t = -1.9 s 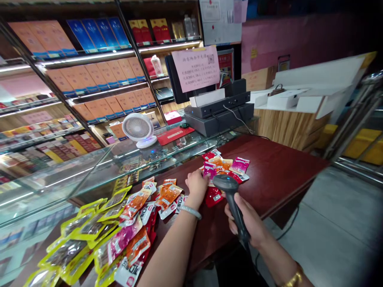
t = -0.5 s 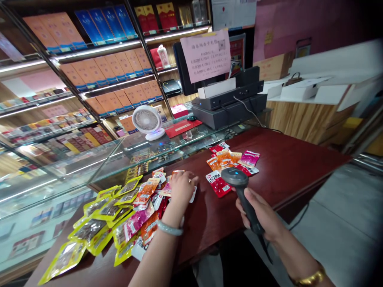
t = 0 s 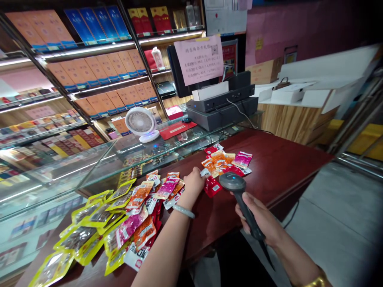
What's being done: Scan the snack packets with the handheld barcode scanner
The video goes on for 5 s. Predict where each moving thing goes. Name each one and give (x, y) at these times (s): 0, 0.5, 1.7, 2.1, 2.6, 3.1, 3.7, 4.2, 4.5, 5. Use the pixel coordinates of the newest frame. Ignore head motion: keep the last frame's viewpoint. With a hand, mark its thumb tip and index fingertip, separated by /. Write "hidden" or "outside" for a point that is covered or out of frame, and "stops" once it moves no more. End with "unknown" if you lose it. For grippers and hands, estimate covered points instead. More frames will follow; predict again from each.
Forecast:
handheld barcode scanner: (239, 197) (224, 204) (227, 192) (230, 191) (219, 198) (223, 199) (241, 180) (241, 180) (241, 182) (234, 171)
red and white snack packet: (210, 183) (194, 183) (167, 188) stops
orange snack packet: (210, 166) (210, 166) (209, 165) (202, 165) (192, 174) (170, 186) (187, 176) stops
orange snack packet: (220, 159) (220, 159) (220, 159) (220, 159) (220, 159) (220, 159) (220, 159) (218, 157) (216, 157) (209, 159)
left hand: (207, 176)/(200, 174) (192, 174)/(185, 174) (209, 166)/(201, 163) (199, 163)/(193, 159) (189, 171)/(181, 168) (166, 179)/(161, 173) (220, 158)/(208, 161) (211, 165)/(206, 164) (220, 159)/(207, 160) (207, 167)/(202, 165)
right hand: (241, 193)/(237, 202) (225, 201)/(221, 205) (229, 185)/(223, 193) (233, 185)/(225, 192) (222, 192)/(217, 200) (225, 194)/(221, 201) (242, 173)/(236, 182) (243, 174)/(237, 183) (242, 175)/(237, 184) (235, 166)/(231, 174)

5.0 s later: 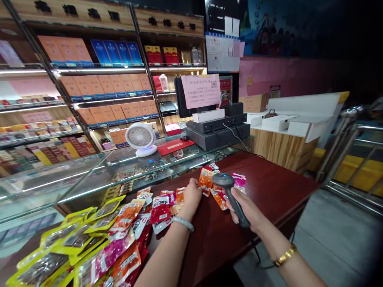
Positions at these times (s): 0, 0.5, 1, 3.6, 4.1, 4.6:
handheld barcode scanner: (230, 195) (214, 192) (210, 192) (214, 189) (220, 181) (225, 175)
orange snack packet: (206, 179) (199, 181) (185, 198) (184, 205) (184, 205) hidden
red and white snack packet: hidden hidden hidden (190, 182) (179, 196) (179, 196)
left hand: (203, 188)/(198, 186) (198, 191)/(193, 190) (179, 193)/(181, 189) (182, 185)/(183, 185) (191, 181)/(188, 178) (204, 180)/(199, 175)
right hand: (231, 189)/(227, 198) (215, 185)/(208, 190) (210, 186)/(205, 195) (212, 185)/(210, 194) (218, 176)/(215, 186) (224, 167)/(221, 178)

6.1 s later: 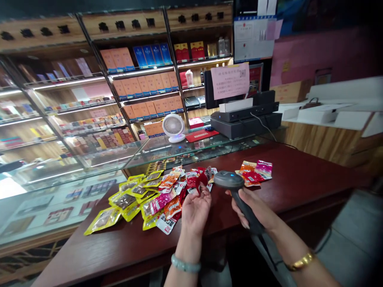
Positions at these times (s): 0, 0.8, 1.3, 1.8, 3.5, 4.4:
handheld barcode scanner: (237, 194) (219, 214) (225, 211) (256, 202) (262, 196) (254, 199)
red and white snack packet: (196, 180) (194, 189) (197, 187) (227, 197) stops
orange snack packet: (244, 178) (244, 178) (244, 178) (244, 178) hidden (211, 185)
left hand: (197, 192)/(197, 185) (193, 198)/(198, 197) (199, 197)/(200, 203) (199, 194)/(183, 184) unknown
right hand: (238, 190)/(229, 194) (220, 212)/(213, 218) (224, 208)/(219, 216) (254, 199)/(251, 207) (260, 190)/(255, 198) (252, 196)/(249, 203)

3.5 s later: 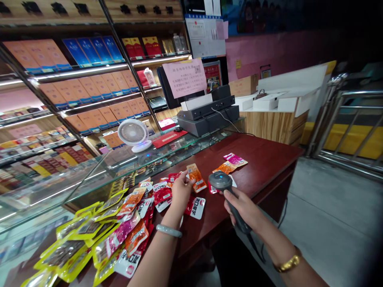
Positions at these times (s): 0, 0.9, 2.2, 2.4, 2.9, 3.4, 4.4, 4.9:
handheld barcode scanner: (227, 195) (220, 201) (227, 204) (228, 202) (243, 195) (250, 189) (249, 189) (261, 184)
red and white snack packet: (213, 186) (213, 186) (189, 187) (186, 187) (189, 181) stops
orange snack packet: (225, 168) (225, 168) (225, 168) (225, 168) (226, 168) (225, 172) (187, 184) (187, 184)
right hand: (224, 190)/(223, 198) (217, 200)/(217, 206) (223, 204)/(224, 211) (225, 202)/(225, 208) (240, 194)/(238, 200) (247, 185)/(246, 193) (246, 187)/(242, 193) (257, 180)/(254, 187)

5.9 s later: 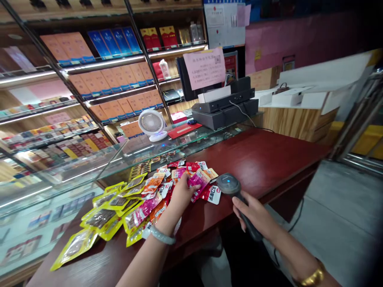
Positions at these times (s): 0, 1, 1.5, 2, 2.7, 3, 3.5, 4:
handheld barcode scanner: (236, 197) (236, 167) (227, 163) (227, 166) (229, 164) (227, 165) (225, 167) (223, 171)
red and white snack packet: (196, 166) (196, 166) (196, 166) (196, 166) (196, 166) (201, 165) (202, 153) (206, 149)
orange snack packet: (209, 174) (210, 152) (207, 150) (207, 145) (208, 148) (210, 135) stops
magenta snack packet: (198, 183) (185, 177) (178, 174) stops
left hand: (197, 185)/(191, 180) (209, 160)/(205, 157) (208, 163)/(207, 157) (208, 161)/(209, 162) (214, 164)/(214, 160) (198, 162)/(195, 157) (195, 154)/(196, 156) (204, 155)/(206, 154)
right hand: (231, 196)/(233, 203) (234, 164)/(234, 171) (225, 165)/(226, 168) (225, 169)/(226, 174) (229, 167)/(228, 171) (227, 168)/(228, 174) (225, 170)/(224, 174) (223, 172)/(222, 175)

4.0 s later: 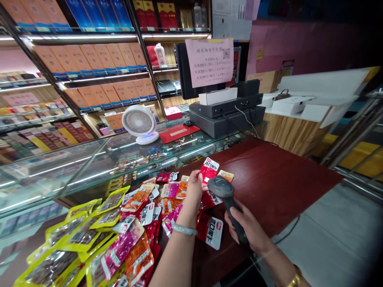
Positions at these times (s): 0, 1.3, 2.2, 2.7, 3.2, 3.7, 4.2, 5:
magenta snack packet: (171, 190) (171, 190) (171, 190) (171, 190) (171, 190) (171, 190) (171, 190) (187, 185)
red and white snack packet: (208, 170) (226, 170) stops
red and white snack packet: (209, 199) hidden (212, 170) stops
orange snack packet: (183, 187) hidden (189, 173) (209, 180) (216, 180) (229, 183) stops
orange snack packet: hidden hidden (193, 186) (193, 186) (193, 186) (200, 188) (197, 177) (222, 178)
right hand: (230, 207)/(226, 206) (229, 208)/(224, 205) (231, 206)/(225, 202) (235, 205)/(226, 200) (236, 205)/(227, 198) (235, 205)/(225, 198) (231, 208)/(224, 205) (233, 207)/(224, 200)

